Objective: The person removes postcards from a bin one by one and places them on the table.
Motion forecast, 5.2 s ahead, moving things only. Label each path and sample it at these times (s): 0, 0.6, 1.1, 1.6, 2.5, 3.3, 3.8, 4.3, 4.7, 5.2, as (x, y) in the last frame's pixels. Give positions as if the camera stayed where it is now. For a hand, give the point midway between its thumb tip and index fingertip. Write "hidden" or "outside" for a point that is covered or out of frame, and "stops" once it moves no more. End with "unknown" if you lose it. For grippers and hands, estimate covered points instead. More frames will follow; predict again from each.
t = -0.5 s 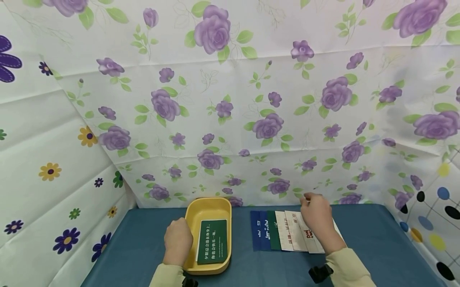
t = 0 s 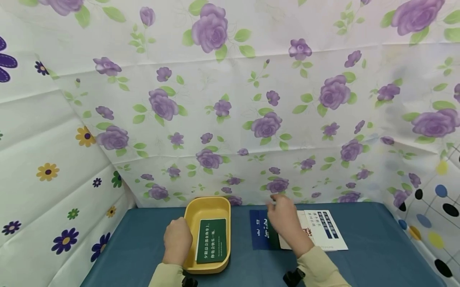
green postcard with two long lines of white text: (212, 241) (212, 241) (212, 241) (212, 241) (209, 243) (206, 241) (205, 237) (209, 231) (226, 213) (258, 198)
right hand: (263, 198) (207, 221) (202, 236) (207, 238) (208, 231) (209, 226) (209, 230) (213, 218) (231, 202) (263, 190)

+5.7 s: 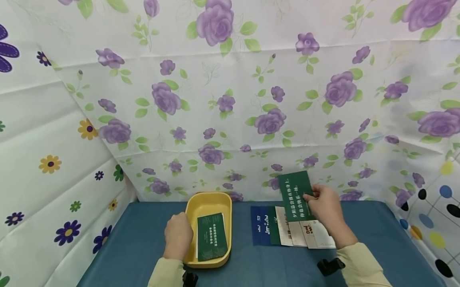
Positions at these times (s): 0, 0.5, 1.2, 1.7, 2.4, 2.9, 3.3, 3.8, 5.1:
green postcard with two long lines of white text: (297, 196) (331, 209) (335, 223) stops
right hand: (301, 190) (335, 202) (341, 216) (339, 219) (339, 221) (339, 217) (326, 202) (290, 187) (218, 209)

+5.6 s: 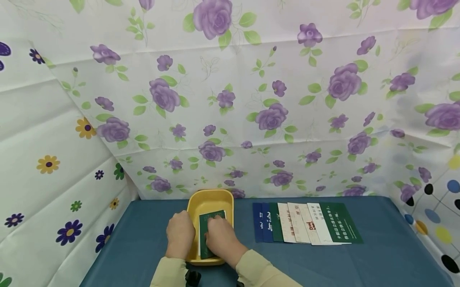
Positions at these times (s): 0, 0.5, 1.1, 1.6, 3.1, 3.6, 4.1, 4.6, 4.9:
green postcard with two short lines of white text: (213, 234) (213, 234) (211, 234) (211, 234) (218, 219) (244, 197) (275, 189) (314, 186) (339, 195)
right hand: (205, 228) (210, 232) (210, 232) (209, 233) (221, 211) (248, 194) (280, 182) (319, 180) (342, 190)

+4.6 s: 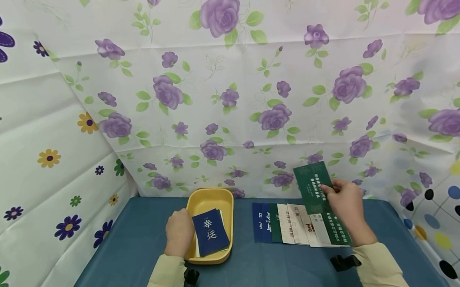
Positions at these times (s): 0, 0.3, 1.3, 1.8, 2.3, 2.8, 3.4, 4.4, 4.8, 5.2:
green postcard with two short lines of white text: (315, 187) (339, 197) (348, 223) stops
right hand: (320, 182) (342, 192) (354, 218) (352, 218) (349, 223) (344, 214) (298, 189) (224, 206) (207, 222) (207, 230)

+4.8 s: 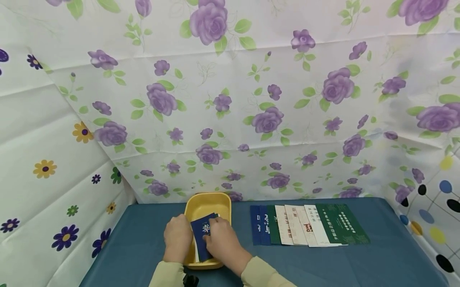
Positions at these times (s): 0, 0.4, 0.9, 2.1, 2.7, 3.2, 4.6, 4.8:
blue postcard with two large white characters: (208, 237) (209, 236) (208, 237) (207, 233) (207, 227) (219, 215) (310, 191) (323, 191)
right hand: (205, 226) (205, 234) (204, 242) (211, 229) (212, 218) (226, 206) (317, 188) (330, 190)

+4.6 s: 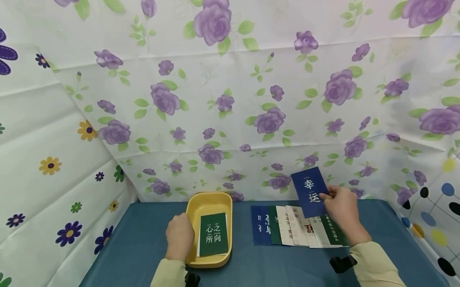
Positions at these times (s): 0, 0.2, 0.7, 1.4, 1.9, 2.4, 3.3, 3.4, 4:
blue postcard with two large white characters: (311, 192) (325, 192) (354, 198) (357, 219) stops
right hand: (319, 189) (331, 192) (362, 197) (363, 218) (362, 219) (361, 220) (299, 186) (286, 188) (223, 208)

